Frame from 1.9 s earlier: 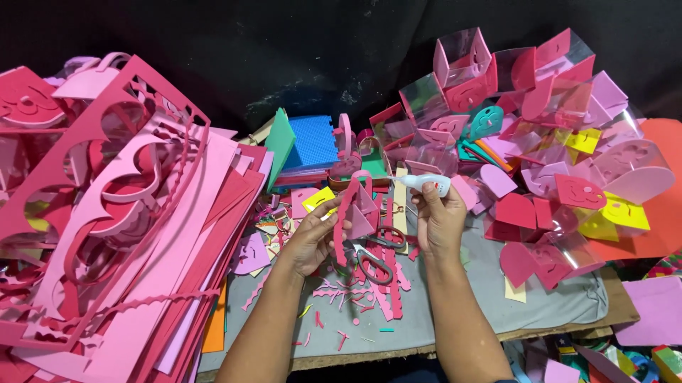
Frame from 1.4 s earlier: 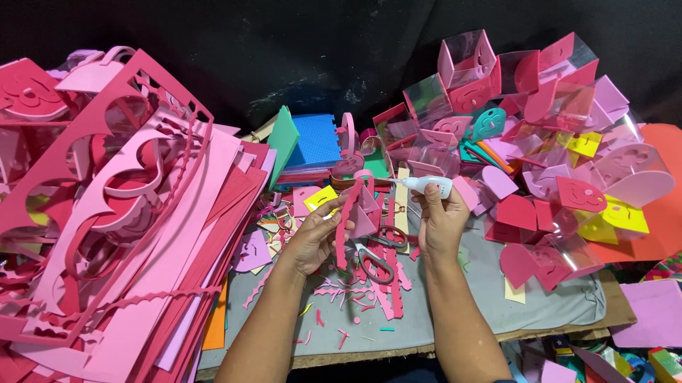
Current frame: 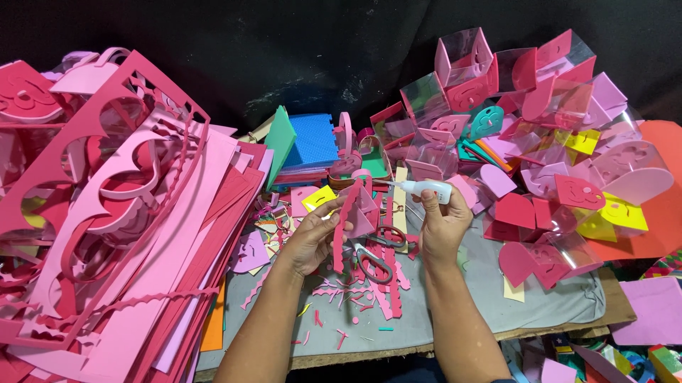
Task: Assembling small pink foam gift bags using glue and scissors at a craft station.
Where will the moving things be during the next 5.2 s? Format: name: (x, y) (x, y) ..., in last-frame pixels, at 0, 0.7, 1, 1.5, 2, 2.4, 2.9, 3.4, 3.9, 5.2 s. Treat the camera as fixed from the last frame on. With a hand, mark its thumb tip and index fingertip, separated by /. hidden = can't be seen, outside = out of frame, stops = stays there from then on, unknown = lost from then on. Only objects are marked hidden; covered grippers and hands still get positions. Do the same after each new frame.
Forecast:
small white glue bottle: (430, 190) (425, 194) (429, 192) (429, 194) (430, 193) (425, 198) (424, 199) (419, 204) (414, 210) (406, 221)
right hand: (426, 188)/(429, 184) (419, 192)/(423, 185) (422, 190)/(425, 187) (423, 191)/(425, 187) (423, 190)/(425, 187) (421, 195)/(423, 191) (418, 196)/(419, 193) (414, 202)/(413, 199) (407, 207)/(407, 203) (397, 222)/(396, 216)

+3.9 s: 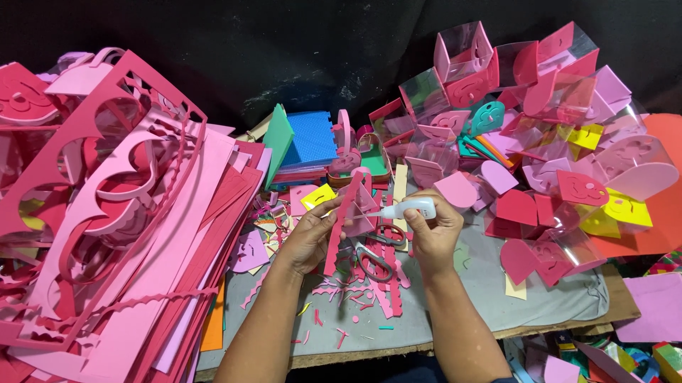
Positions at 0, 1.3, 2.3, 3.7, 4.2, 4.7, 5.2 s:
small white glue bottle: (413, 210) (406, 221) (400, 228) (395, 228) (390, 233) (422, 182) (401, 203)
dark pink scalloped foam strip: (337, 224) (336, 227) (336, 227) (325, 217) (326, 217) (320, 210) (320, 208)
left hand: (335, 213)/(343, 200) (335, 215)/(342, 203) (334, 215)/(342, 202) (321, 208)/(327, 193) (322, 208)/(328, 192) (313, 204)/(321, 188) (313, 202)/(320, 190)
right hand: (406, 207)/(406, 203) (397, 222)/(396, 215) (393, 231)/(390, 225) (391, 232)/(387, 224) (383, 238)/(381, 229) (419, 183)/(433, 177) (399, 203)/(406, 194)

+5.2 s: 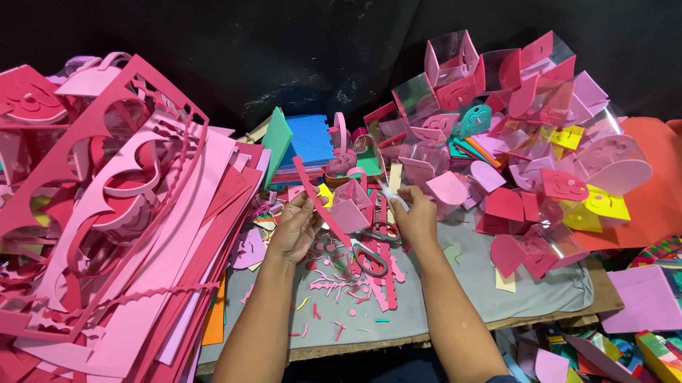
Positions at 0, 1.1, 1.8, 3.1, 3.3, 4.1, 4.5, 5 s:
dark pink scalloped foam strip: (318, 205) (383, 189) (436, 178) (362, 215) (352, 223) (349, 225) stops
light pink foam gift bag with clear sides: (351, 209) (351, 209) (322, 189) (320, 216) (321, 220) stops
left hand: (311, 199)/(317, 189) (372, 198)/(362, 185) (325, 211)/(322, 204) (318, 214)/(315, 197) (316, 210)/(319, 199) (316, 211)/(320, 202) stops
right hand: (394, 201)/(400, 192) (390, 196)/(396, 192) (447, 183)/(445, 176) (361, 225)/(357, 203) (357, 232)/(349, 216) (356, 234)/(345, 219) stops

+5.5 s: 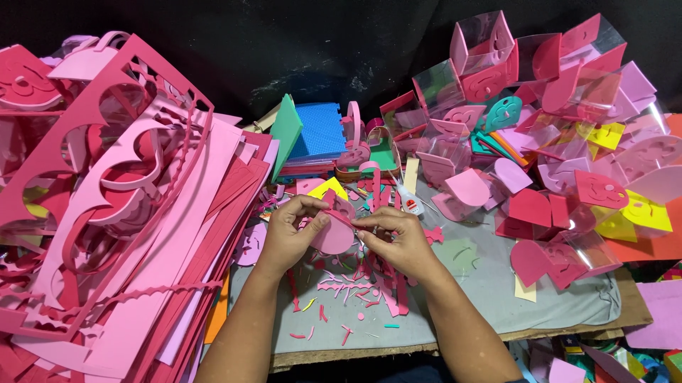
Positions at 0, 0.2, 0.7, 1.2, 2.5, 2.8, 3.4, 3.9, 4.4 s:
dark pink scalloped foam strip: (355, 226) (354, 225) (351, 215) (352, 215) (353, 215) (350, 214) (349, 211) (353, 204) (352, 197)
left hand: (327, 216)/(328, 207) (329, 216)/(328, 206) (328, 210)/(327, 202) (341, 216)/(339, 207) (330, 208)/(330, 201) (318, 202)/(318, 194) (311, 199)/(308, 192) (317, 214)/(310, 192) (314, 215)/(308, 194)
right hand: (359, 232)/(353, 221) (357, 230)/(351, 219) (355, 221)/(351, 212) (356, 220)/(354, 214) (353, 223)/(358, 218) (352, 225)/(353, 213) (348, 224)/(353, 216) (352, 217)/(359, 215) (350, 216)/(360, 215)

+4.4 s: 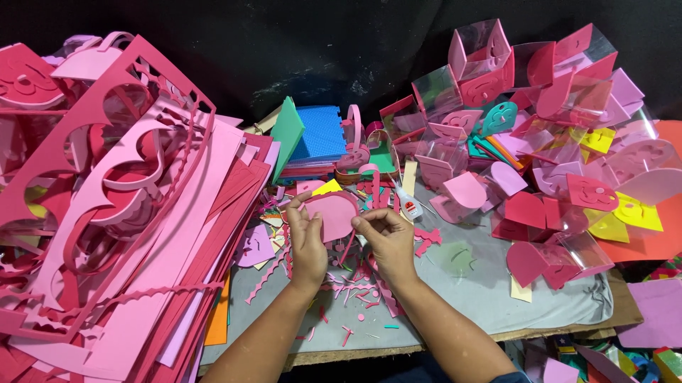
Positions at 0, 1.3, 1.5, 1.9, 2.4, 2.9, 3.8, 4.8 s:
dark pink scalloped foam strip: (353, 199) (368, 178) (364, 174) (357, 170) (352, 170) (340, 167) (346, 218) (354, 197)
light pink foam gift bag with clear sides: (331, 216) (354, 202) (349, 199) (347, 197) (342, 195) (333, 194) (350, 193) (329, 213)
left hand: (316, 217)/(310, 196) (355, 225)/(330, 188) (351, 223)/(322, 187) (348, 222)/(317, 187) (348, 221)/(314, 187) (342, 220)/(304, 191) (334, 225)/(334, 195) (346, 237)/(315, 197)
right hand: (351, 218)/(361, 218) (378, 200)/(382, 197) (372, 205)/(377, 193) (365, 210)/(377, 189) (363, 211)/(368, 206) (347, 223)/(354, 212) (363, 229)/(360, 230) (368, 226)/(365, 222)

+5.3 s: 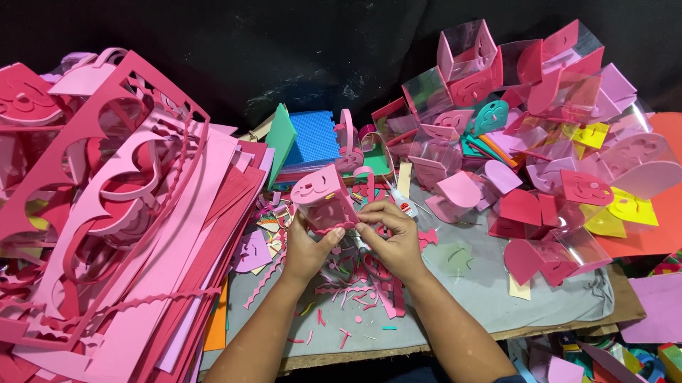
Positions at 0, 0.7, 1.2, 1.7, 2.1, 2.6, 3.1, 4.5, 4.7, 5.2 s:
dark pink scalloped foam strip: (334, 228) (329, 227) (338, 232) (338, 232) (340, 231) (340, 227) (340, 228) (337, 264) (337, 265) (302, 243)
light pink foam gift bag with clear sides: (324, 200) (323, 205) (348, 210) (352, 210) (356, 214) (359, 214) (360, 216) (354, 239) (355, 240) (324, 218)
left hand: (346, 232)/(325, 205) (346, 227)/(319, 198) (333, 223)/(343, 214) (336, 220)/(344, 210) (340, 222)/(348, 216) (335, 216)/(359, 220) (338, 213)/(365, 227) (373, 270)/(350, 210) (375, 269)/(353, 211) (344, 243)/(305, 188)
right hand: (356, 225)/(354, 217) (353, 227)/(349, 221) (351, 227)/(347, 222) (348, 225)/(345, 224) (349, 227)/(345, 221) (348, 227)/(358, 201) (349, 227)/(356, 203) (361, 225)/(375, 189) (361, 225)/(374, 190) (410, 196)/(411, 180)

